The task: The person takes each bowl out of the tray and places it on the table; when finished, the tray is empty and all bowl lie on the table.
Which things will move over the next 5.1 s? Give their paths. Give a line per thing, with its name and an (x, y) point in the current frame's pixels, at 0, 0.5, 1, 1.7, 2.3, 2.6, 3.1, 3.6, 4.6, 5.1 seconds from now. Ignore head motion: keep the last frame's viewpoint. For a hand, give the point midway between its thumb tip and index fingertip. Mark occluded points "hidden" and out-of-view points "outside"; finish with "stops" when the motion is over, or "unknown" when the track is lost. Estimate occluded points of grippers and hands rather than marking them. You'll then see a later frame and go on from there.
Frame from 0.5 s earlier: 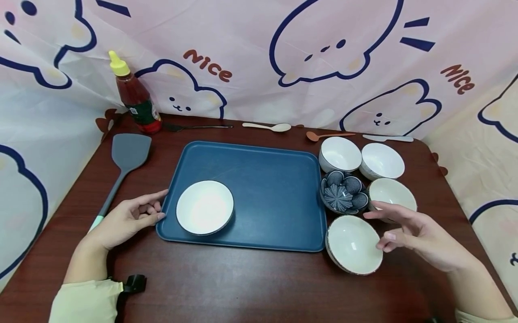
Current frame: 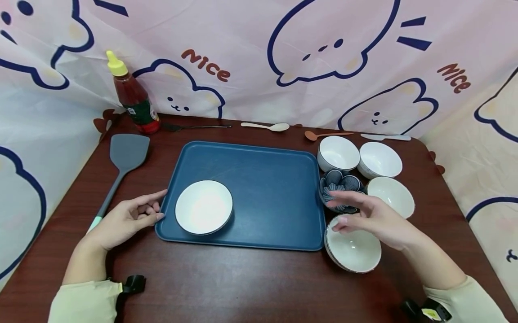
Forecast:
white bowl with dark rim: (204, 208) (204, 208) (204, 208) (204, 207) (205, 213) (212, 209) (242, 213) (289, 220) (382, 225) (411, 235)
right hand: (331, 207) (288, 199) (246, 194) (217, 198) (215, 198) (225, 195) (256, 197) (302, 204) (399, 215) (427, 225)

